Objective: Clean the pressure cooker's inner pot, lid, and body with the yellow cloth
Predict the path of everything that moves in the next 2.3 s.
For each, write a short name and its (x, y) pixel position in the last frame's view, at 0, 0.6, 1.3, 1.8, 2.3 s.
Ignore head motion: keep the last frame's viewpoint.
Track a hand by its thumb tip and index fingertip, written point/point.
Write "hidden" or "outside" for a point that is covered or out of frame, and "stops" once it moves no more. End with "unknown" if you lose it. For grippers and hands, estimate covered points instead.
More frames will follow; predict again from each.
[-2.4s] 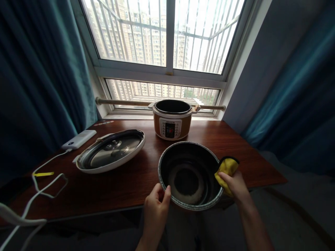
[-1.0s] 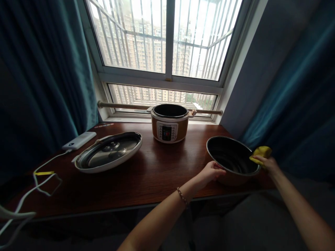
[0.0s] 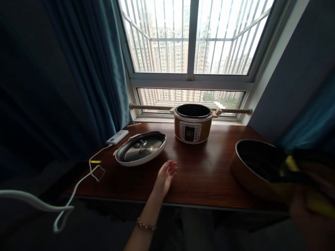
yellow cloth: (310, 181) (215, 183) (204, 173) (163, 154) (177, 146)
left hand: (171, 162)/(174, 162) (137, 160)/(137, 160) (139, 163)/(137, 164) (139, 163)/(138, 163) (136, 160)/(137, 162)
right hand: (261, 190)/(266, 176) (214, 195)/(207, 180) (210, 166)/(203, 166) (160, 145)/(158, 147) (188, 144)/(180, 139)

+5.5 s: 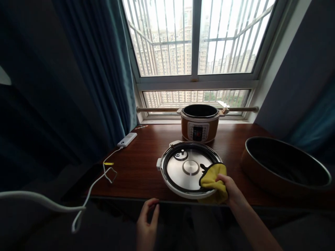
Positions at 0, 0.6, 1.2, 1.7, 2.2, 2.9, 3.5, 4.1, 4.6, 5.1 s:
pressure cooker lid: (191, 169) (206, 168) (205, 168) (204, 170) (202, 170) (200, 169) (202, 170) stops
yellow cloth: (214, 181) (228, 182) (228, 179) (219, 155) (214, 152) (191, 157) (212, 167) (218, 168) (213, 169) (206, 175)
left hand: (161, 204)/(158, 201) (187, 205)/(186, 188) (222, 213)/(219, 189) (224, 221)/(220, 197) (224, 219)/(219, 193) (216, 213)/(213, 191) (209, 198)/(219, 191) (215, 202)/(206, 180) (210, 177)/(210, 163) (206, 187)/(213, 184)
right hand: (216, 178)/(213, 174) (229, 179)/(226, 177) (227, 167)/(223, 173) (218, 151)/(221, 153) (211, 149)/(215, 146) (188, 154)/(189, 149) (213, 165)/(214, 166) (221, 163)/(223, 165) (235, 170)/(235, 158) (233, 175)/(235, 167)

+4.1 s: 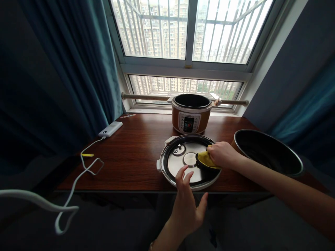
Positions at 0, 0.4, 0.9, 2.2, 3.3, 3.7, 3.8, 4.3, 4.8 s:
yellow cloth: (206, 160) (202, 162) (194, 167) (169, 177) (160, 161) (188, 164) (206, 166) (235, 177) (235, 179)
left hand: (201, 194)/(194, 173) (199, 169)/(199, 155) (194, 178)/(201, 175) (174, 175)/(175, 179) (159, 167)/(164, 160) (186, 169)/(185, 156) (203, 176)/(203, 162) (203, 180)/(207, 166) (194, 186)/(198, 179)
right hand: (210, 155)/(211, 157) (223, 162)/(224, 151) (221, 167)/(223, 159) (219, 168)/(222, 157) (219, 168)/(222, 156) (220, 167)/(229, 156) (219, 172)/(228, 157) (240, 187)/(247, 187) (247, 180)/(244, 174)

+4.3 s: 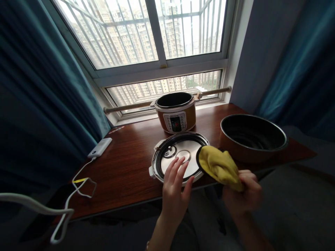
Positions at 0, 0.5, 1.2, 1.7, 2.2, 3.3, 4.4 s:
pressure cooker lid: (181, 159) (181, 159) (180, 160) (181, 160) (181, 159) (189, 148) (170, 166)
yellow cloth: (219, 167) (223, 167) (267, 150) (202, 170) (199, 159) (212, 141) (158, 166)
left hand: (190, 177)/(190, 163) (185, 185)/(188, 177) (184, 190)/(187, 182) (185, 190)/(188, 182) (186, 190)/(190, 183) (248, 175)/(226, 152) (143, 179)/(148, 171)
right hand: (226, 174)/(230, 174) (233, 166)/(231, 160) (279, 148)/(282, 137) (206, 163)/(208, 167) (203, 158)/(216, 149) (214, 144)/(213, 142) (150, 186)/(150, 168)

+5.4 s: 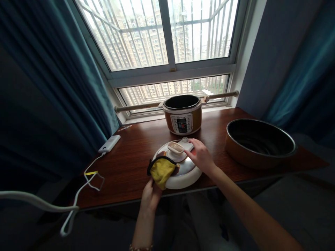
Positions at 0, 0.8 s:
yellow cloth: (162, 170) (131, 182)
left hand: (154, 174)/(159, 166) (125, 192)/(123, 187)
right hand: (185, 150)/(186, 141) (175, 156)/(180, 136)

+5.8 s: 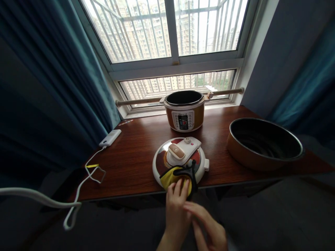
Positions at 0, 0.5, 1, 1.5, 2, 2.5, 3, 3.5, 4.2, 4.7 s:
yellow cloth: (179, 178) (203, 179) (196, 157) (193, 144) (187, 142) (167, 151) (181, 161) (203, 143) (203, 152) (189, 173)
left hand: (185, 196)/(189, 179) (169, 166)/(173, 160) (179, 175)/(179, 172) (178, 176)/(180, 174) (177, 176)/(180, 178) (177, 178)/(180, 177) (177, 178)/(180, 178) (178, 176)/(180, 178) (178, 176)/(181, 178) (178, 179)/(182, 177)

